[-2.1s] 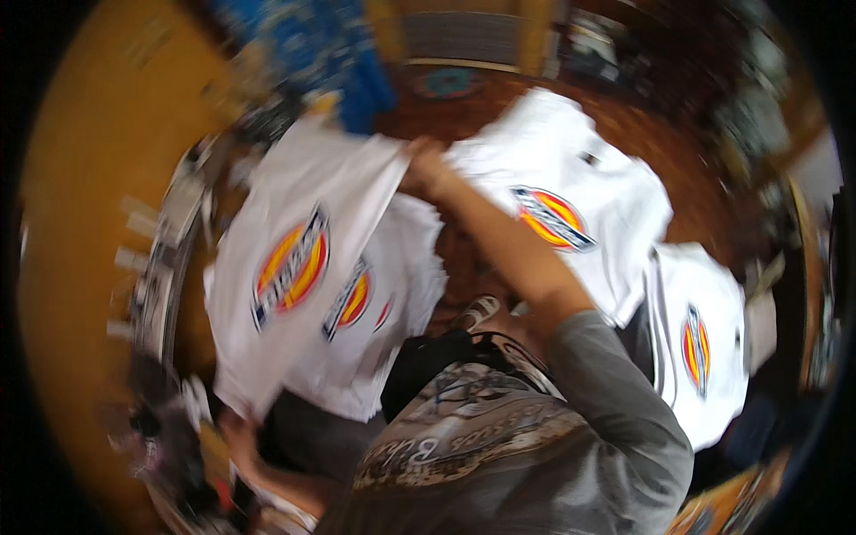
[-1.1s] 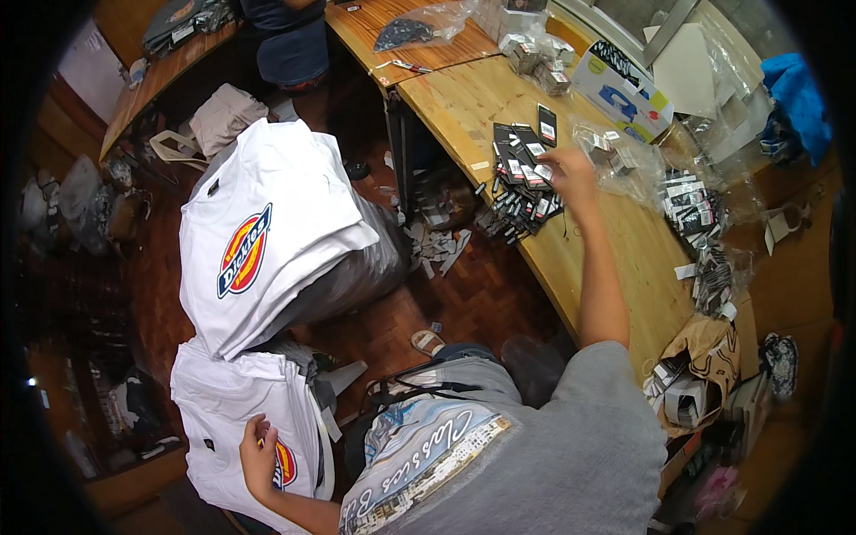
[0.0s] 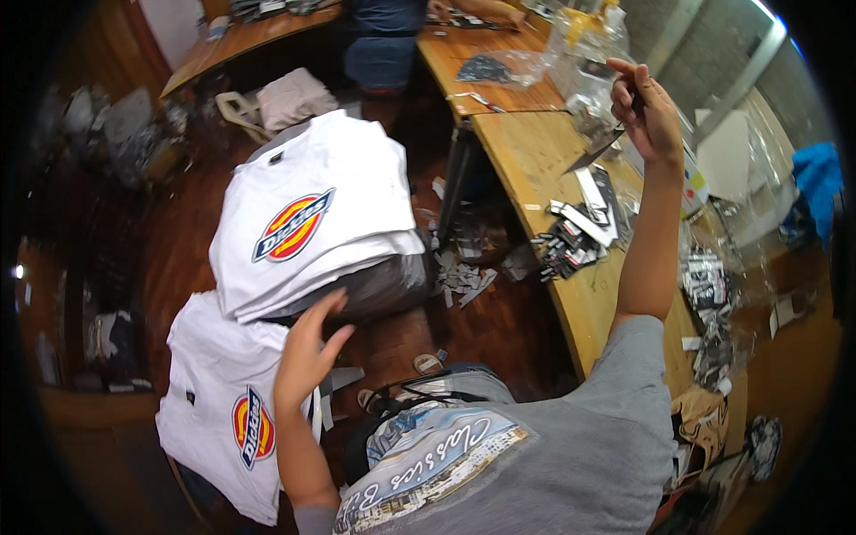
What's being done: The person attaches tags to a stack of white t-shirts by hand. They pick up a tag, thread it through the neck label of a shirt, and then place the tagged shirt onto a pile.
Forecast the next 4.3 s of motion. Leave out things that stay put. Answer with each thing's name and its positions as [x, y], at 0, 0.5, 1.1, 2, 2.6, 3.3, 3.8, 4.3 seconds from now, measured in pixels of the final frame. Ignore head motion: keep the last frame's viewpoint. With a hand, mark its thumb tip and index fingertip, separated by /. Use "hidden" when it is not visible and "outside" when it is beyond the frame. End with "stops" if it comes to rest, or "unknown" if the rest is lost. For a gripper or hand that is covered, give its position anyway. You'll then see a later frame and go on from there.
black hang tag with string: [591, 154] [322, 344] [275, 414] [254, 413] [246, 415] [258, 410] [253, 411] [262, 415]
left hand: [350, 333]/[340, 296] [319, 324]/[316, 308] [269, 408]/[269, 408] [201, 388]/[203, 393] [199, 390]/[205, 393] [203, 396]/[209, 393] [204, 401]/[209, 406] [226, 415]/[225, 415]
right hand: [645, 66]/[610, 64] [254, 194]/[246, 230] [202, 362]/[205, 365] [202, 380]/[203, 376] [199, 389]/[199, 387] [208, 396]/[208, 390] [205, 377]/[203, 375] [231, 401]/[228, 394]

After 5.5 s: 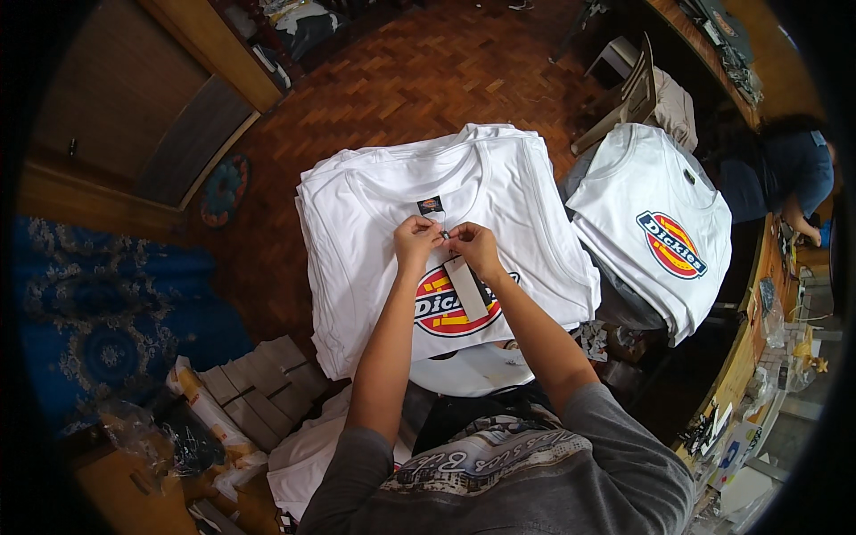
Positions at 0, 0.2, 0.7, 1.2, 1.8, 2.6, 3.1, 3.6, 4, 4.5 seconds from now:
white logo t-shirt: [439, 267] [439, 267] [439, 267] [439, 267] [439, 267] [444, 255] [459, 288] stops
black hang tag with string: hidden hidden hidden hidden hidden hidden hidden [728, 429] [723, 427] [762, 406]
left hand: [439, 225]/[435, 225] [438, 222]/[434, 223] [442, 221]/[436, 224] [441, 229]/[435, 225] [432, 245]/[433, 243] [306, 214]/[296, 211] [320, 324]/[333, 316] [436, 288]/[436, 260] [488, 296]/[490, 274] [677, 360]/[702, 338]
right hand: [447, 243]/[450, 237] [448, 241]/[451, 235] [449, 240]/[453, 235] [448, 243]/[450, 237] [446, 242]/[443, 237] [576, 153]/[575, 145] [596, 298]/[585, 291] [665, 368]/[666, 359] [696, 392]/[699, 392] [780, 396]/[777, 392]

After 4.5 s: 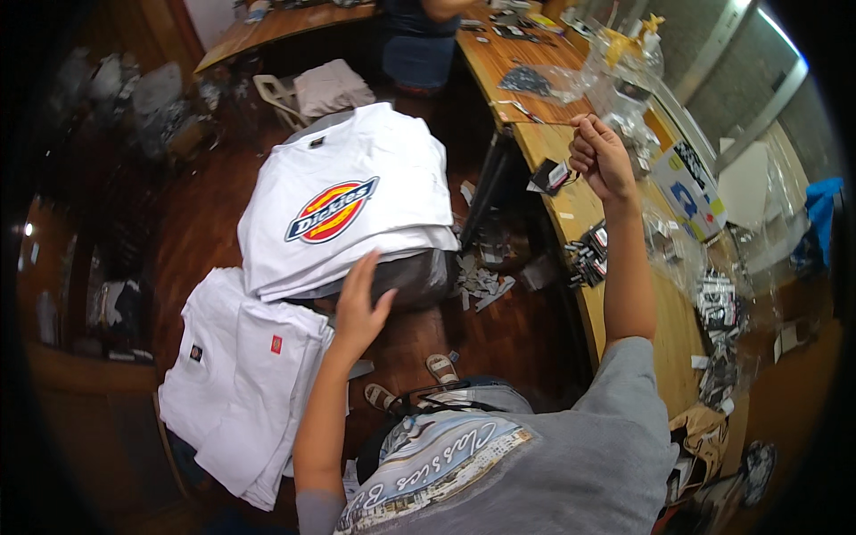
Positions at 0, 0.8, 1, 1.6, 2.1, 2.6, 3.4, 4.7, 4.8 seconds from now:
black hang tag with string: [551, 177] [251, 400] [257, 401] [256, 389] [253, 390] [252, 391] [266, 390] [277, 388] [276, 389]
left hand: [389, 291]/[376, 253] [261, 363]/[285, 341] [274, 372]/[280, 369] [208, 353]/[205, 350] [207, 354]/[203, 353] [208, 355]/[204, 353] [211, 360]/[215, 358] stops
right hand: [585, 123]/[575, 127] [225, 232]/[218, 239] [214, 290]/[214, 295] [211, 329]/[213, 327] [206, 341]/[207, 338] [212, 355]/[212, 358] [215, 357]/[221, 359] [212, 351]/[220, 348] [213, 350]/[219, 348]

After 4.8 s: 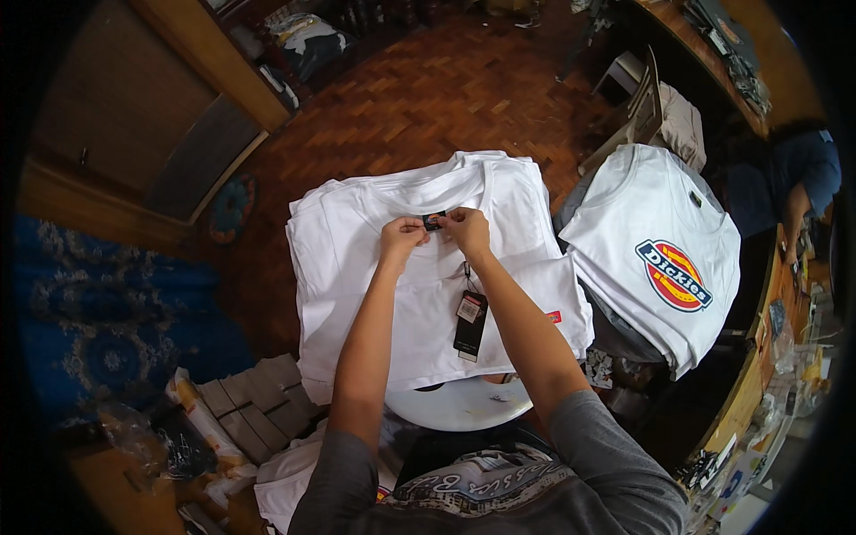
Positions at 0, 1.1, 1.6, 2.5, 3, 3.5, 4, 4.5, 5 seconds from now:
white logo t-shirt: [431, 261] [431, 261] [431, 261] [431, 261] [420, 252] [441, 288] [489, 323] [452, 318] [452, 318]
left hand: [423, 228]/[425, 225] [445, 245]/[442, 242] [450, 243]/[445, 243] [443, 270]/[441, 258] [295, 226]/[295, 217] [274, 333]/[272, 325] [393, 336]/[388, 306] [418, 314]/[411, 292] [504, 321]/[503, 301]
right hand: [444, 218]/[449, 221] [454, 259]/[451, 253] [453, 258]/[456, 253] [455, 268]/[453, 263] [538, 172]/[540, 162] [609, 254]/[608, 249] [585, 332]/[580, 320] [718, 488]/[721, 484] [714, 468]/[716, 465]

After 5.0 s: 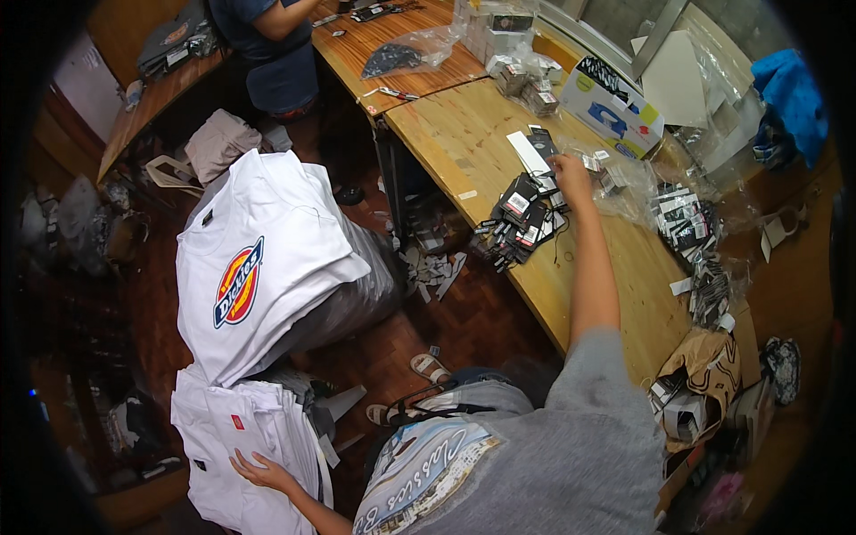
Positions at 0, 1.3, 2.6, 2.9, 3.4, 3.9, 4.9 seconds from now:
black hang tag with string: [546, 163] [214, 394] [241, 439] [240, 440] [226, 432] stops
left hand: [249, 455]/[236, 452] [239, 395]/[224, 394] [207, 455]/[215, 456] [205, 454]/[213, 456] [204, 455]/[212, 456] [209, 463]/[216, 461] [216, 464]/[219, 463]
right hand: [553, 170]/[551, 164] [195, 340]/[197, 351] [203, 444]/[204, 443] [204, 448]/[203, 445] [206, 456]/[205, 453] [214, 458]/[214, 458] [215, 463]/[217, 461]

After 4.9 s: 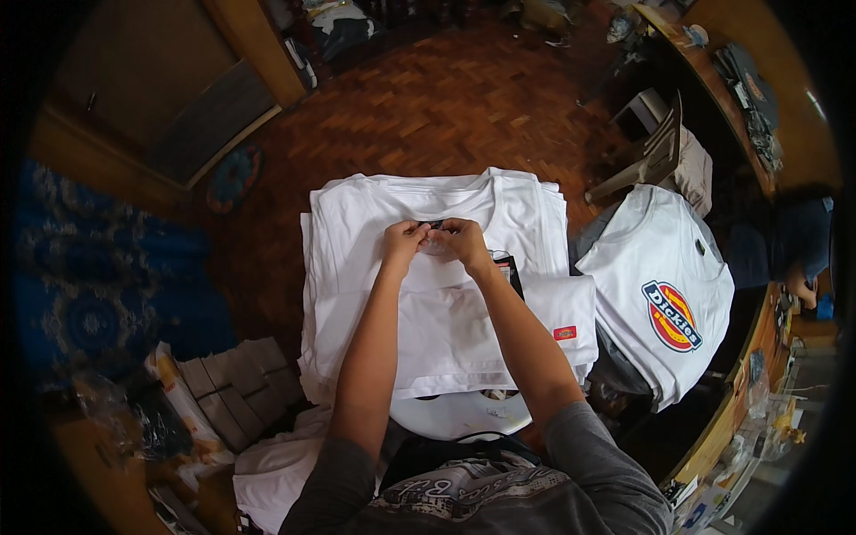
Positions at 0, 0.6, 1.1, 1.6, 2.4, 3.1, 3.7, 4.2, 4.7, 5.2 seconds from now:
white logo t-shirt: [439, 265] [439, 265] [439, 265] [439, 265] [439, 265] [439, 265] [439, 265] [440, 257] [444, 257] [509, 348]
black hang tag with string: [508, 278] [500, 293] [514, 288] [509, 283] [479, 283] [479, 286] [478, 286] [489, 274] [489, 274] hidden
left hand: [427, 227]/[427, 230] [418, 259]/[417, 256] [451, 268]/[450, 266] [433, 246]/[428, 244] [445, 242]/[440, 237] [447, 246]/[445, 245] [447, 248]/[443, 252] [332, 210]/[326, 190] [303, 232]/[296, 212] [407, 344]/[411, 318]
right hand: [435, 232]/[438, 234] [487, 223]/[487, 219] [468, 256]/[472, 244] [455, 242]/[456, 236] [460, 240]/[457, 240] [462, 248]/[459, 248] [457, 249]/[455, 251] [566, 207]/[569, 197] [606, 219]/[605, 207] [572, 347]/[573, 341]

